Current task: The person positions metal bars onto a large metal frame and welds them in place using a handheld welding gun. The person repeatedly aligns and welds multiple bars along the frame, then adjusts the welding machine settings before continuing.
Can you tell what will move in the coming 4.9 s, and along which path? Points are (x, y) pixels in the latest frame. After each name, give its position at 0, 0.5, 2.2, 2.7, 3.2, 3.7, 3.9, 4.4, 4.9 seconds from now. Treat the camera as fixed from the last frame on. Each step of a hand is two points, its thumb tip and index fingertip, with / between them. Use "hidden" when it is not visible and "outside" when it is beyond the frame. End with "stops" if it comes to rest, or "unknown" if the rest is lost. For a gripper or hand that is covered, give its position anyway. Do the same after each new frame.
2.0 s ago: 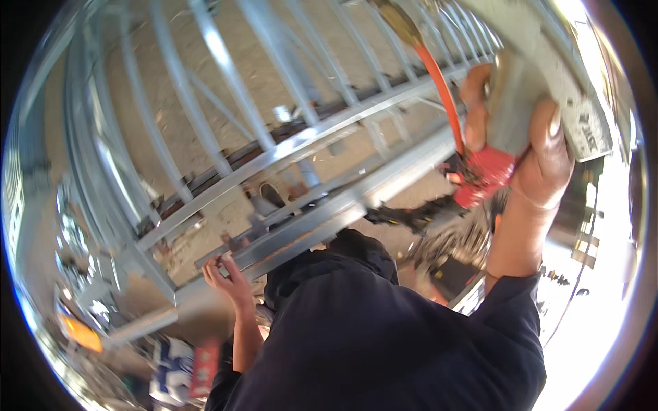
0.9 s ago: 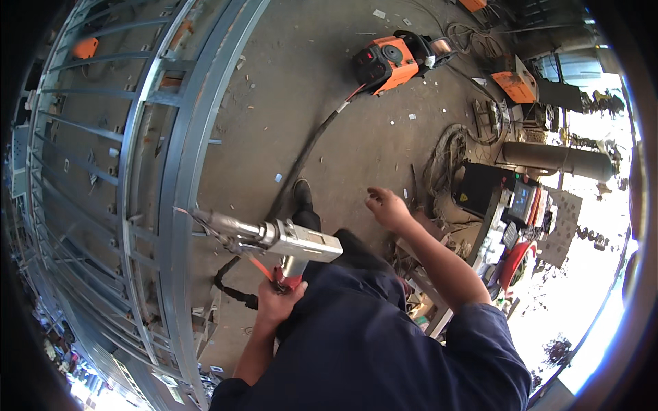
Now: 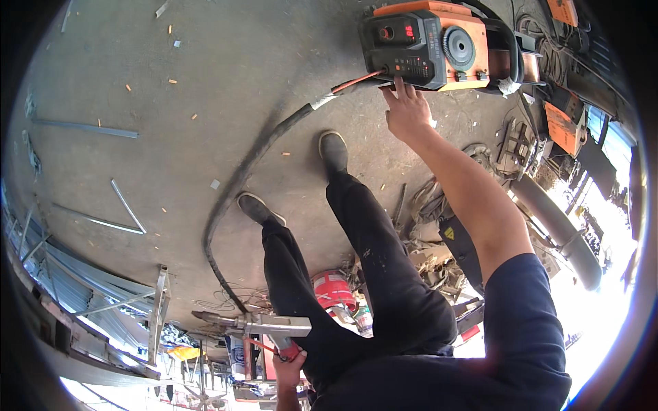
silver and red handheld welding gun with black cable: (269, 329) (255, 317) (335, 275) (339, 275) (312, 294) (301, 309) (301, 311) (323, 299) (331, 292)
orange and black wire feeder machine: (442, 48) (442, 48) (493, 125) (502, 144) stops
left hand: (305, 352)/(294, 346) (297, 349)/(286, 343) (370, 328)/(348, 317) (374, 329)/(356, 319) (351, 340)/(328, 330) (344, 345)/(316, 332) (344, 347)/(318, 333) (357, 342)/(328, 330) (364, 337)/(328, 325)
right hand: (389, 113)/(389, 92) (463, 85)/(470, 74) (525, 133)/(530, 126) (530, 156)/(542, 151) (466, 188)/(465, 173) (469, 176)/(468, 159) (469, 176)/(468, 158) (469, 173)/(471, 155) (469, 173)/(472, 155)

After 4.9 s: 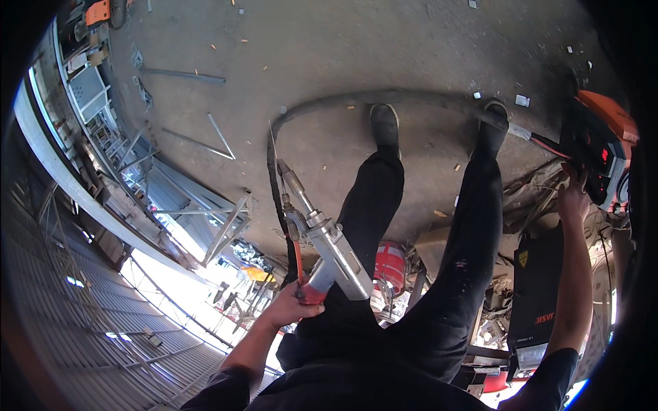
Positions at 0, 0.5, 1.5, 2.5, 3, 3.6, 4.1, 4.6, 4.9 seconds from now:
silver and red handheld welding gun with black cable: (329, 252) (332, 253) (334, 246) (347, 258) (177, 400) (183, 259) (140, 244) (129, 247) (127, 244)
left hand: (325, 310)/(314, 282) (325, 310)/(319, 286) (321, 305)/(319, 284) (337, 335)/(334, 303) (295, 409)/(285, 361) (258, 342)/(273, 303) (191, 318)/(185, 294) (173, 324)/(165, 300) (169, 324)/(162, 301)
right hand: (565, 188)/(575, 165) (566, 186)/(574, 163) (565, 187)/(573, 165) (386, 345)/(400, 304) outside/(168, 382) (178, 272)/(179, 248) (149, 218)/(152, 220) (138, 212)/(141, 213) (140, 209)/(142, 211)

